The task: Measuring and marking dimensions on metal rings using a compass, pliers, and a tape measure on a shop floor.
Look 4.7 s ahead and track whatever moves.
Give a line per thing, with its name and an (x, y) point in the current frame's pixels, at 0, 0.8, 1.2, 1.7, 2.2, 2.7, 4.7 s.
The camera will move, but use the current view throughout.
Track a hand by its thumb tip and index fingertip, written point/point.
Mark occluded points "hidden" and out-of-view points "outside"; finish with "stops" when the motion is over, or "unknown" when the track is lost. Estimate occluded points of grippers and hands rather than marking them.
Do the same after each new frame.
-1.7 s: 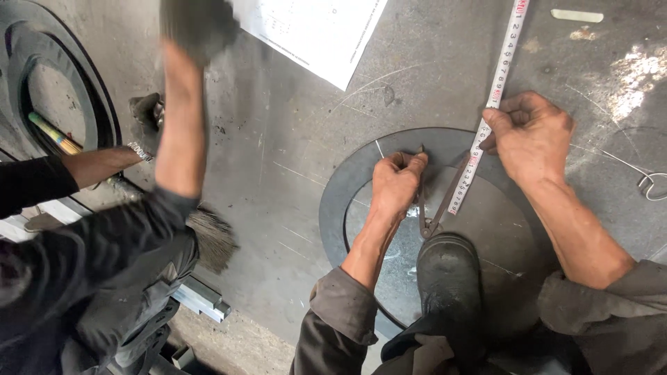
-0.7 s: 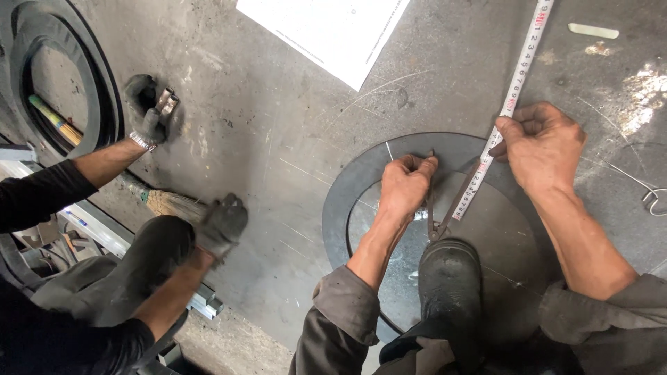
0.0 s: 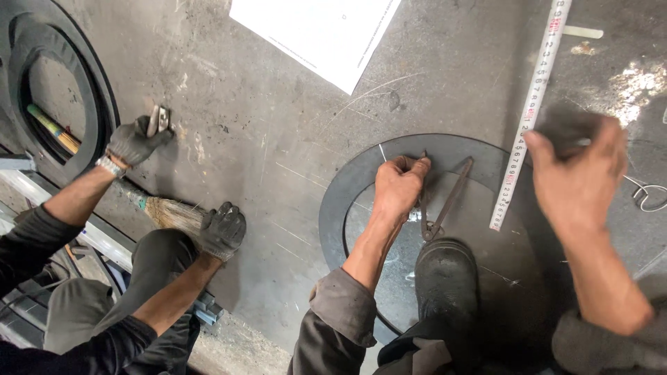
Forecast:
metal divider compass: (438, 205) (435, 203) (434, 200) (433, 200) (431, 202) (432, 203) (470, 200)
left hand: (427, 159)/(425, 175) (426, 158)/(424, 172) (425, 157)/(426, 169) (424, 157)/(425, 169) (423, 159)/(425, 168) (424, 159)/(425, 169) (467, 231)/(468, 205)
right hand: (523, 145)/(544, 133) (451, 210)/(458, 182) (448, 208)/(459, 181) (443, 208)/(457, 183) stops

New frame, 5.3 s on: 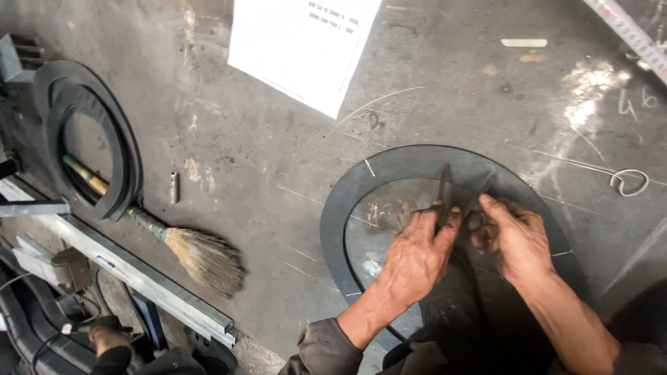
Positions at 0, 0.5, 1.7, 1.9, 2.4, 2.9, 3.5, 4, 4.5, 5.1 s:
metal divider compass: (456, 208) (457, 207) (456, 203) (455, 203) (457, 203) (458, 201) (462, 199) (467, 203) (469, 196) (460, 201)
left hand: (445, 245)/(458, 208) (448, 242)/(462, 207) (441, 243)/(460, 204) (436, 241)/(456, 204) (442, 239)/(459, 204) (455, 235)/(465, 203) (455, 235)/(465, 203) (460, 235)/(470, 206) (459, 231)/(471, 203) (461, 237)/(470, 207)
right hand: (485, 198)/(480, 207) (484, 198)/(479, 207) (483, 199)/(476, 207) (480, 200)/(472, 207) (480, 201)/(473, 208) (484, 196)/(475, 204) (542, 182)/(530, 197) unknown

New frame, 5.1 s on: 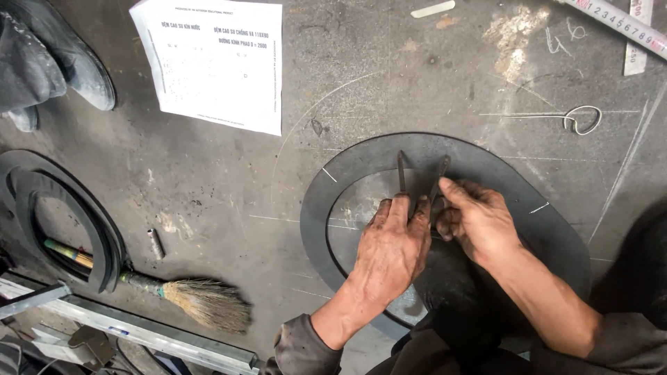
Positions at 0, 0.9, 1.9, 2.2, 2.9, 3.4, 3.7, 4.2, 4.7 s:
metal divider compass: (417, 192) (417, 198) (416, 203) (435, 204) (451, 206) (448, 206) (446, 206) (444, 214) (444, 213)
left hand: (424, 231)/(425, 199) (420, 226)/(403, 204) (423, 232)/(399, 203) (419, 241)/(416, 195) (428, 253)/(454, 211) (430, 250)/(453, 209) (425, 249)/(451, 209) (433, 268)/(413, 194) (384, 214)/(323, 184)
right hand: (447, 181)/(442, 193) (440, 183)/(436, 188) (440, 186)/(437, 191) (463, 196)/(452, 202) (478, 202)/(465, 208) (475, 201)/(465, 208) (472, 202)/(463, 206) (473, 202)/(466, 204) (470, 202)/(464, 209)

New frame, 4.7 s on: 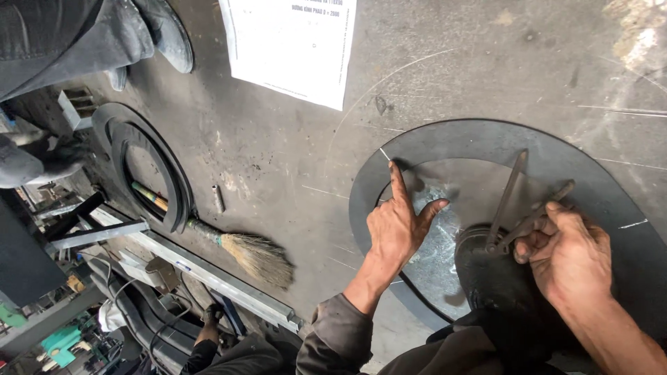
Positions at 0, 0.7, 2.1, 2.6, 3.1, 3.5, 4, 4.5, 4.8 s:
metal divider compass: (517, 214) (516, 212) (517, 214) (516, 212) (516, 211) (516, 211) (518, 213) (517, 214) (522, 235)
left hand: (446, 205)/(384, 165) (436, 196)/(383, 160) (486, 192)/(470, 142) (503, 194)/(507, 147) (513, 190)/(518, 149) (524, 191)/(517, 147) (499, 194)/(488, 182) (506, 192)/(511, 191) (498, 218)/(502, 211)

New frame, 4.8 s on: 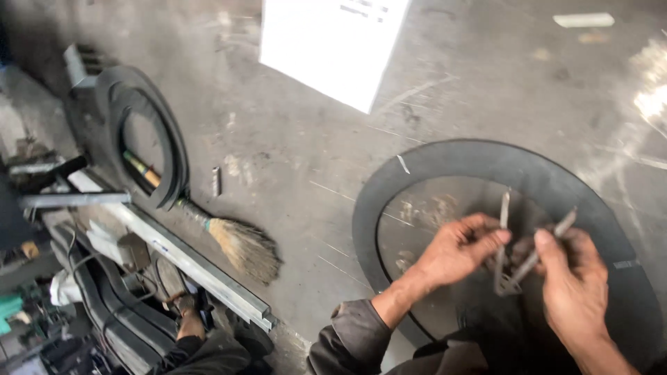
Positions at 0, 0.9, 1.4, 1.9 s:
metal divider compass: (521, 253) (452, 245) (428, 246) (445, 254)
left hand: (503, 234)/(505, 229) (441, 215)/(449, 215) (412, 219)/(409, 220) (425, 223)/(429, 236)
right hand: (543, 235)/(539, 231) (472, 250)/(477, 232) (475, 254)/(477, 240) (515, 238)/(518, 229)

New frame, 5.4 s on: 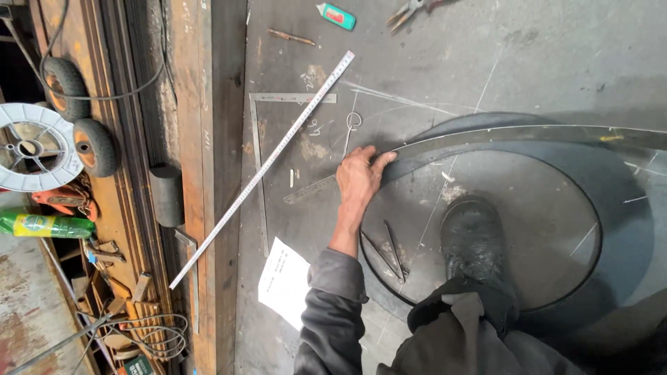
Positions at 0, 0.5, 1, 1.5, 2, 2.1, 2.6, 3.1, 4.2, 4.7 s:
long flexible steel ruler: (490, 135) (473, 122) (516, 129) (535, 134) (567, 145) (562, 148) (551, 138) (543, 131) (545, 137) (526, 129)
left hand: (393, 154)/(373, 158) (377, 160)/(362, 164) (378, 158)/(362, 163) (380, 162)/(366, 170) (384, 161)/(373, 168) (384, 161)/(373, 169) (383, 164)/(366, 170) stops

